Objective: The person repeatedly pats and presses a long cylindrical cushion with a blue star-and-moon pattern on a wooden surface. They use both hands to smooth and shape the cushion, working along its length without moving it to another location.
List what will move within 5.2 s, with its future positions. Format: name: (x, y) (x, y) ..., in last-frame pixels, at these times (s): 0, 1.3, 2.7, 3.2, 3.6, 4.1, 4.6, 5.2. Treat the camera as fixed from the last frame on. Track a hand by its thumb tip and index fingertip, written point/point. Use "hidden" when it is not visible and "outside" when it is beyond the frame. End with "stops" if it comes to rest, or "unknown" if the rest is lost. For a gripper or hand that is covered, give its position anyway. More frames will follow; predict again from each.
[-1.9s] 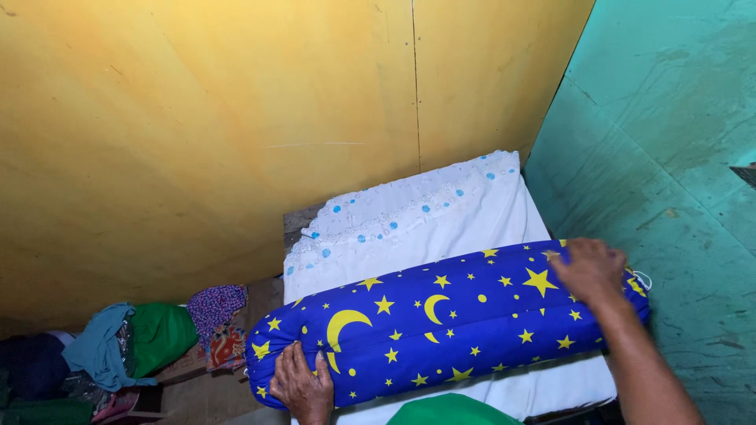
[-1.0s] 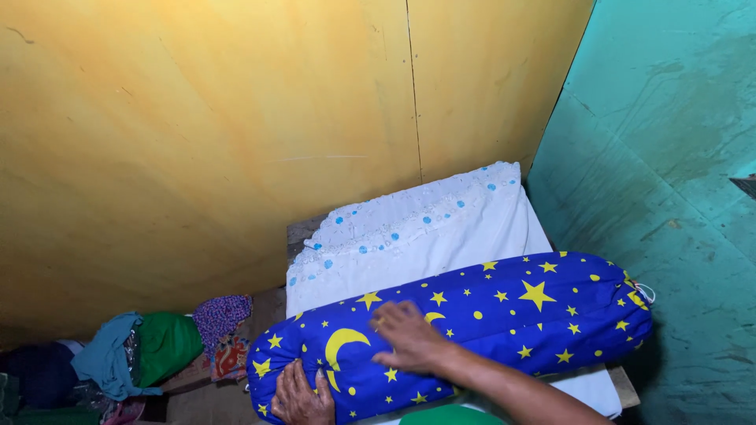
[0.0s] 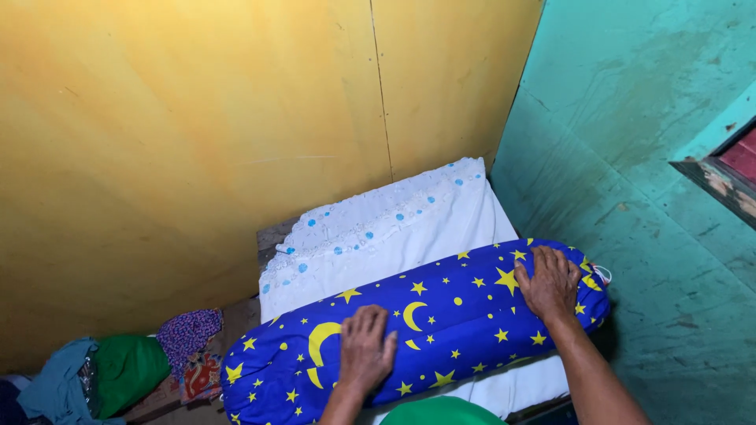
left hand: (392, 335)/(381, 311) (267, 348)/(229, 340) (329, 365)/(311, 344) (354, 372)/(338, 348) (387, 389)/(368, 356) (384, 394)/(366, 356) (396, 362)/(383, 330) (392, 358)/(379, 328)
right hand: (517, 264)/(537, 247) (523, 266)/(543, 249) (519, 267)/(538, 250) (520, 264)/(539, 248) (520, 262)/(539, 247) (418, 347)/(421, 312) (420, 346)/(423, 310) (440, 339)/(443, 305)

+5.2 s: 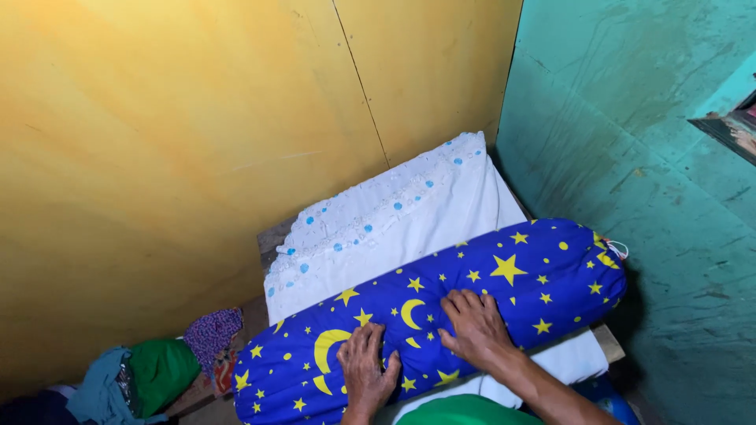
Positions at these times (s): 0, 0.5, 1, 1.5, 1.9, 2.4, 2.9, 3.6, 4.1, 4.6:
right hand: (441, 334)/(441, 298) (474, 314)/(475, 277) (504, 305)/(506, 266) (534, 286)/(539, 249) (541, 270)/(550, 240) (520, 265)/(526, 236) (472, 268)/(476, 243) (414, 306)/(408, 276) (473, 267)/(478, 250) (468, 289)/(474, 261)

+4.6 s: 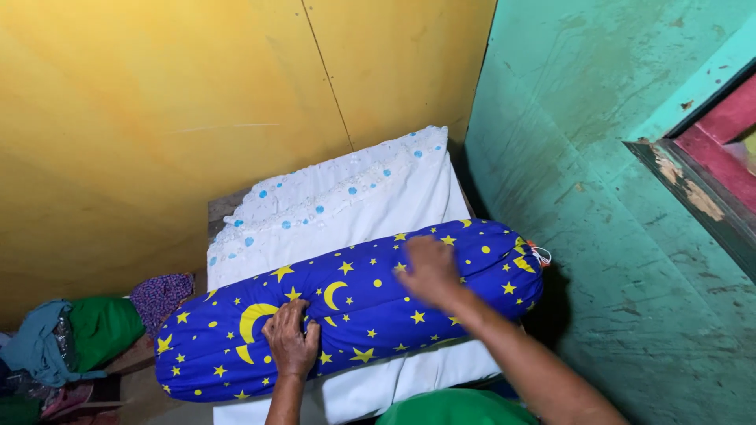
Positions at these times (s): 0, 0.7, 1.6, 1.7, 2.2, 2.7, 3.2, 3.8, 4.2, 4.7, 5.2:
left hand: (313, 322)/(306, 302) (311, 321)/(304, 301) (315, 320)/(308, 301) (316, 320)/(309, 302) (318, 322)/(312, 303) (318, 332)/(308, 306) (169, 324)/(176, 301) (205, 309)/(221, 292) (206, 303)/(225, 278) (230, 305)/(250, 280) (270, 304)/(286, 294)
right hand: (398, 272)/(410, 246) (460, 268)/(467, 220) (391, 252)/(398, 229) (383, 248)/(389, 225) (332, 269)/(341, 241) (305, 295)/(310, 268) (300, 305)/(309, 277) (302, 306)/(310, 278) (303, 307)/(311, 280) (304, 307)/(311, 281) (267, 301)/(274, 266)

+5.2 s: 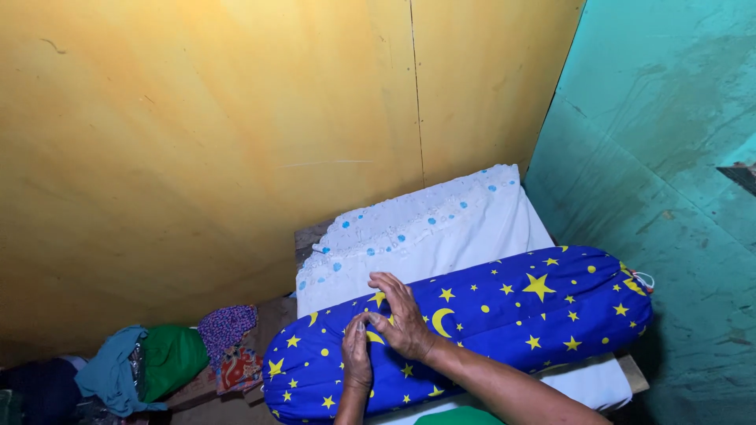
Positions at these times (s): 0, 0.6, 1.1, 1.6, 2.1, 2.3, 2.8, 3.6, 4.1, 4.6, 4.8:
left hand: (360, 323)/(371, 315) (364, 320)/(371, 304) (369, 304)/(376, 288) (386, 303)/(389, 289) (412, 299)/(411, 282) (433, 309)/(425, 289) (468, 317)/(460, 298) (504, 345)/(491, 317) (497, 341)/(484, 315) (474, 329)/(462, 306) (466, 322)/(459, 307)
right hand: (372, 316)/(375, 283) (406, 309)/(409, 285) (427, 298)/(431, 274) (442, 299)/(444, 278) (463, 296)/(460, 282) (484, 288)/(473, 269) (514, 288)/(497, 272) (537, 273)/(520, 266) (546, 267)/(534, 264) (549, 257)/(534, 249) (513, 274)/(509, 267)

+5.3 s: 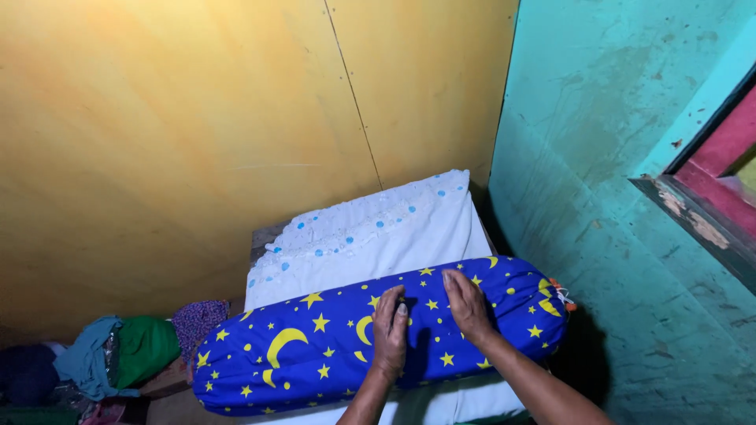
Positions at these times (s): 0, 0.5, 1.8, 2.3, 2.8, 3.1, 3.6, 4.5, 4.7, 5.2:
blue star-and-moon bolster cushion: (380, 334) (380, 334) (380, 334) (380, 334) (380, 334) (380, 334) (380, 334) (423, 317) (413, 312) (410, 326)
left hand: (404, 304)/(401, 289) (389, 305)/(384, 289) (337, 319)/(333, 303) (302, 323)/(304, 310) (285, 330)/(288, 318) (257, 337)/(264, 325) (294, 352)/(280, 338) (311, 386)/(301, 368) (300, 380)/(296, 358) (261, 359)/(261, 340)
right hand: (446, 275)/(443, 270) (409, 287)/(406, 276) (355, 299)/(353, 288) (320, 304)/(322, 287) (281, 323)/(282, 302) (282, 330)/(285, 317) (296, 352)/(299, 330) (570, 339)/(547, 295) (553, 319)/(538, 287) (560, 269)/(549, 249)

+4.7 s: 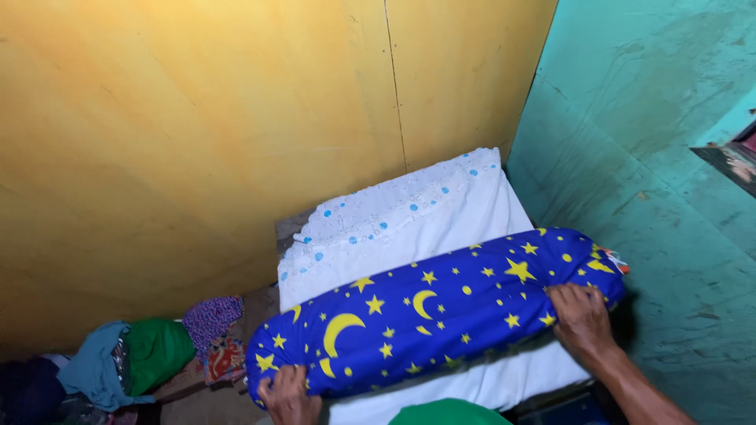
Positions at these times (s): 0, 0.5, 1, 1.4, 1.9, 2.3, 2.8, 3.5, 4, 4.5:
blue star-and-moon bolster cushion: (433, 316) (443, 333) (432, 314) (428, 319) (444, 315) (441, 320) (432, 322) (445, 332) (433, 336) (429, 333)
left hand: (307, 385)/(302, 362) (269, 366)/(268, 346) (277, 327)/(268, 311) (283, 335)/(271, 318) (279, 337)/(263, 322) (349, 313)/(335, 288) (397, 318)/(389, 298) (309, 361)/(303, 350) (246, 374)/(254, 353) (257, 359)/(272, 335)
right hand: (564, 318)/(549, 286) (575, 269)/(564, 249) (548, 245)/(548, 222) (541, 257)/(557, 234) (563, 238)/(572, 213) (569, 235)/(557, 223) (559, 237)/(545, 229) (550, 243)/(531, 237) (542, 247)/(527, 247) (559, 242)/(541, 238)

